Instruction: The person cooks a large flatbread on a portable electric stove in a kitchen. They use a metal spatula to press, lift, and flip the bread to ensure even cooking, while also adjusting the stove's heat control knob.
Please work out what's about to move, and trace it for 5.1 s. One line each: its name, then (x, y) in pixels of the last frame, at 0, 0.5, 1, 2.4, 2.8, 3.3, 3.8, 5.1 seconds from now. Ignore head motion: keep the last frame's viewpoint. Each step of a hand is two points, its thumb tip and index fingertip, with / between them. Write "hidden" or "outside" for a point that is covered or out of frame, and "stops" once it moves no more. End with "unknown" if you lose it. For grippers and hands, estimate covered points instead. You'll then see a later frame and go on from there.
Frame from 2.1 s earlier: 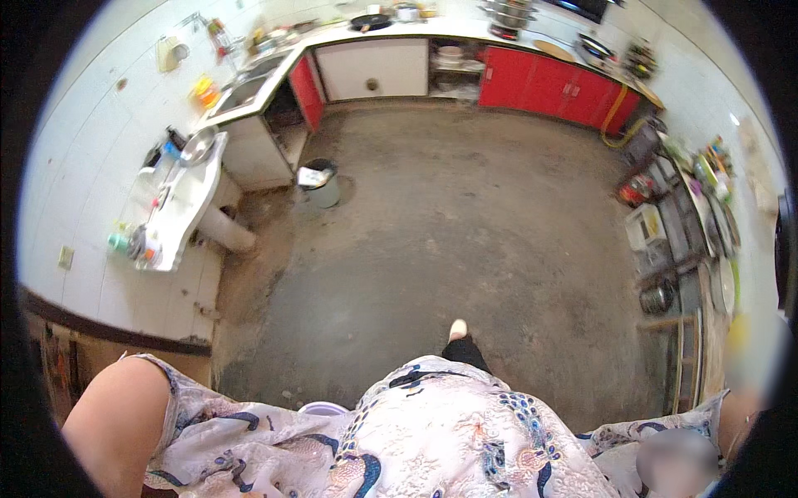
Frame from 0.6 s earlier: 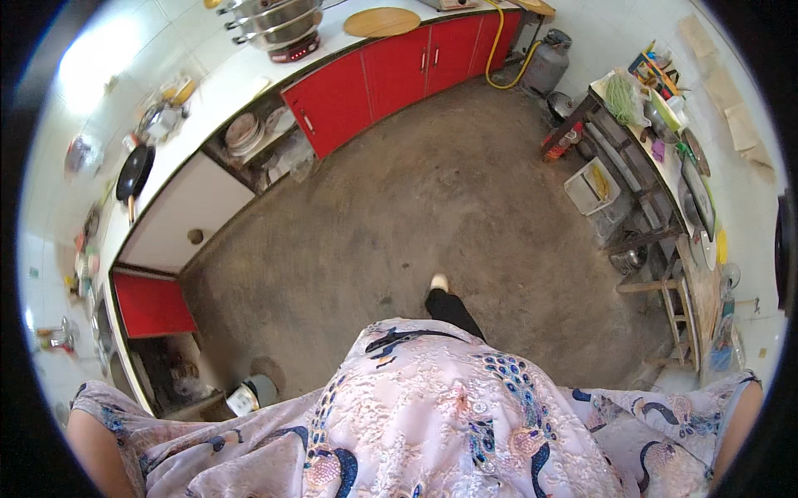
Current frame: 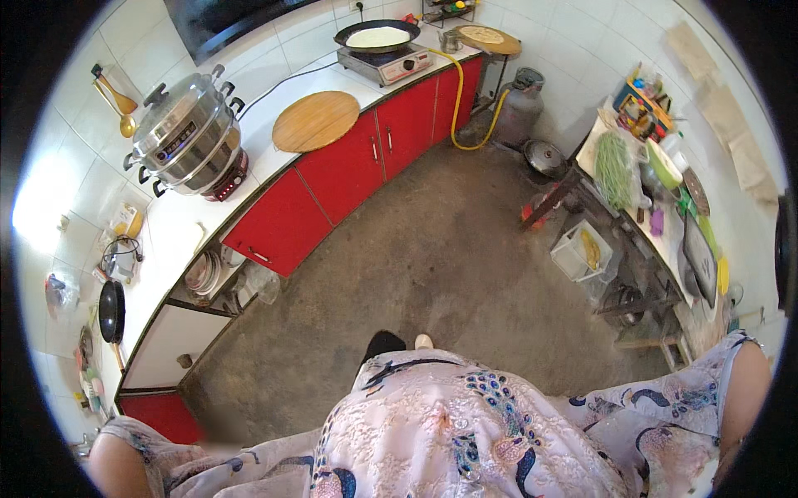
metal spatula with blue handle: hidden hidden hidden (458, 14) (458, 14) (472, 45) (478, 21) (433, 14)
left hand: outside/(141, 487) (195, 131)/(191, 84) (258, 23)/outside outside (321, 19)/(303, 23) (353, 39)/(346, 43) (363, 72)/(362, 75) (399, 93)/(405, 93)
right hand: (509, 373)/(506, 380) (513, 290)/(511, 300) (516, 227)/(513, 238) outside (482, 20)/(482, 22) (491, 68)/(495, 68) (491, 40)/(493, 44) (459, 14)/(455, 15)

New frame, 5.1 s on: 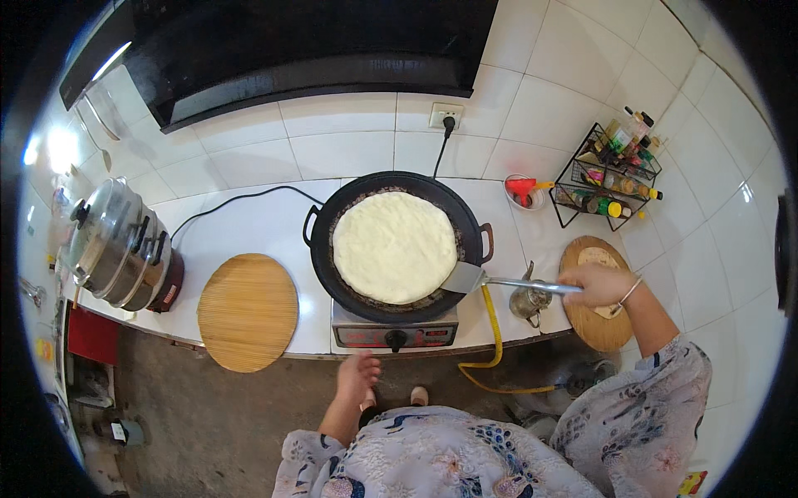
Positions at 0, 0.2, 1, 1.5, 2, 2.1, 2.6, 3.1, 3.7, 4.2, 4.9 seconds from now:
large pale flatbread: (394, 247) (392, 244) (429, 173) (394, 247) (395, 247) (399, 246) (392, 251) stops
metal spatula with blue handle: (505, 281) (475, 285) (479, 248) (455, 248) (463, 258) (467, 256) (487, 263) (482, 272) (571, 252) (579, 289) (559, 295)
left hand: (357, 350)/(371, 351) (303, 314)/(309, 310) (288, 305)/(288, 293) (261, 319)/(261, 310) (338, 279)/(333, 260) (355, 270)/(350, 252) (361, 266)/(358, 255) (360, 266)/(359, 256) (345, 258)/(343, 252) (328, 278)/(327, 280) (348, 286)/(338, 276)
right hand: (565, 298)/(559, 288) (517, 317)/(516, 319) (490, 296)/(492, 274) (495, 304)/(499, 277) (506, 306)/(501, 283) (505, 305)/(497, 284) (513, 316)/(507, 295) (506, 322)/(496, 306) (552, 322)/(563, 303) (561, 333)/(574, 321) (563, 333)/(572, 324)

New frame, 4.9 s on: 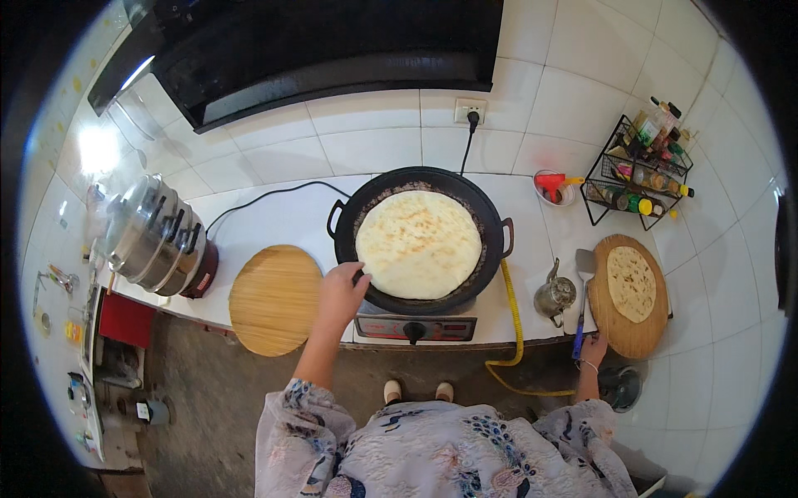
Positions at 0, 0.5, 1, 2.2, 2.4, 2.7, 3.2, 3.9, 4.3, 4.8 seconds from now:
metal spatula with blue handle: (583, 296) (570, 291) (553, 277) stops
left hand: (370, 277)/(362, 268) (397, 270)/(383, 250) (262, 332)/(258, 333) (296, 357)/(302, 354) (282, 346)/(282, 343) (326, 279)/(318, 269) (380, 259)/(370, 240) (369, 249)/(368, 239) (384, 270)/(380, 263) (399, 285)/(390, 276)
right hand: (590, 338)/(600, 329) (587, 333)/(593, 322) (573, 304)/(571, 293) (545, 312)/(540, 307) (551, 288)/(547, 281) (499, 252)/(501, 238) (455, 286)/(467, 269) (451, 268)/(466, 267) (475, 277)/(479, 264) (450, 230)/(453, 218)

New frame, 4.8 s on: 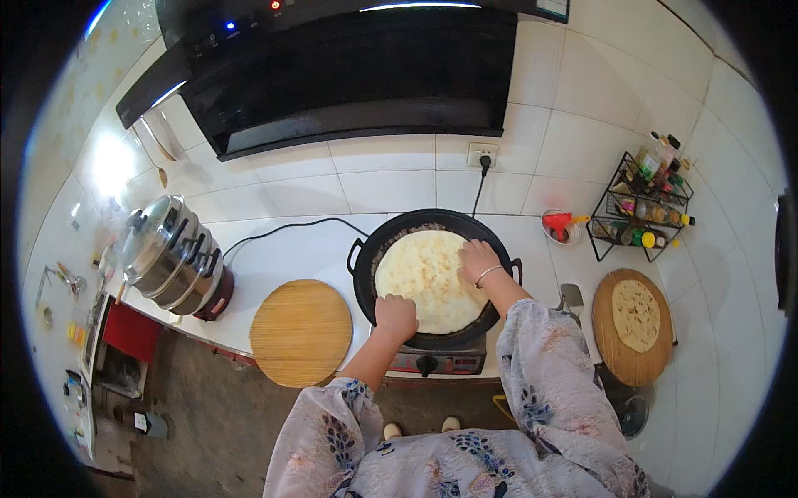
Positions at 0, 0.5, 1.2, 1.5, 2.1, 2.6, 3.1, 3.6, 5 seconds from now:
left hand: (414, 320)/(405, 312) (375, 274)/(374, 269) (356, 273)/(359, 255) (335, 320)/(337, 318) (349, 362)/(346, 359) (405, 306)/(402, 300) (352, 324)/(355, 314) (364, 360)/(370, 355) (414, 316)/(398, 297)
right hand: (462, 269)/(465, 257) (470, 277)/(482, 277) (473, 290)/(484, 290) (473, 308)/(477, 302) (487, 281)/(492, 258) (461, 272)/(471, 272) (447, 362)/(449, 361) (429, 374)/(435, 365) (461, 295)/(472, 286)

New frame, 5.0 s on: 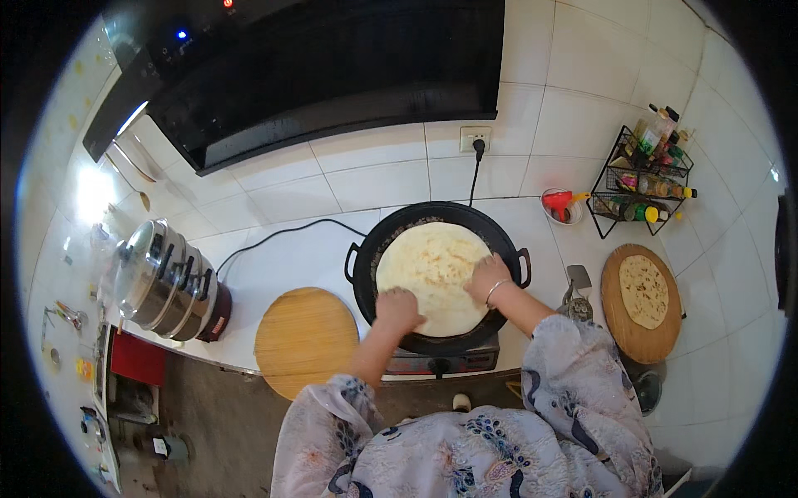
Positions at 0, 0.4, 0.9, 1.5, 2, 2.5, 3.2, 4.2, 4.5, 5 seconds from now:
left hand: (421, 315)/(403, 297) (403, 305)/(397, 300) (383, 268)/(381, 252) (406, 304)/(400, 295) (391, 299)/(390, 291) (401, 305)/(396, 297) (412, 305)/(410, 302) (410, 284)/(407, 281) (411, 289)/(409, 287) (396, 294)/(393, 294)
right hand: (468, 289)/(479, 278) (471, 275)/(478, 259) (462, 299)/(478, 297) (465, 286)/(476, 274) (482, 272)/(489, 254) (468, 268)/(480, 251) (467, 252)/(474, 231) (469, 278)/(481, 263) (469, 272)/(476, 262) (472, 288)/(480, 272)

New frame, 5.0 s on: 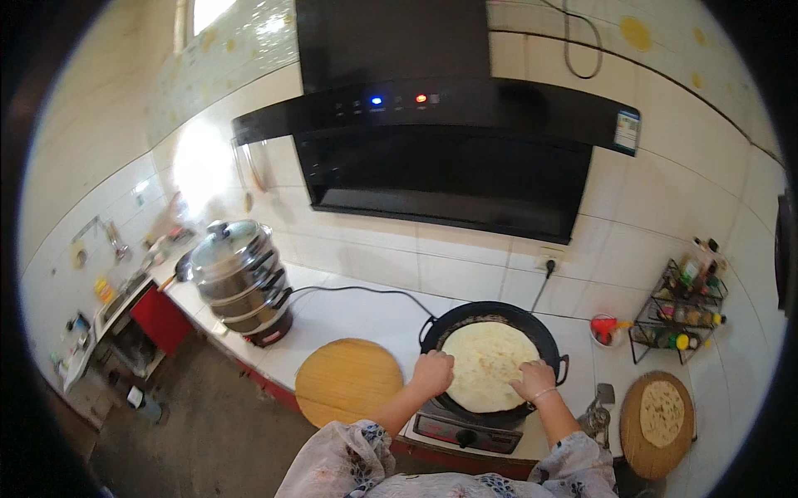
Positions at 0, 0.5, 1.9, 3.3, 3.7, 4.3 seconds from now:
left hand: (451, 368)/(448, 367) (460, 372)/(460, 370) (460, 375)/(460, 373) (465, 373)/(465, 371) (456, 367)/(454, 365) (456, 380)/(452, 373)
right hand: (513, 381)/(524, 370) (515, 391)/(529, 377) (519, 380)/(527, 362) (518, 361)/(524, 352) (520, 372)/(525, 364) (511, 388)/(521, 376)

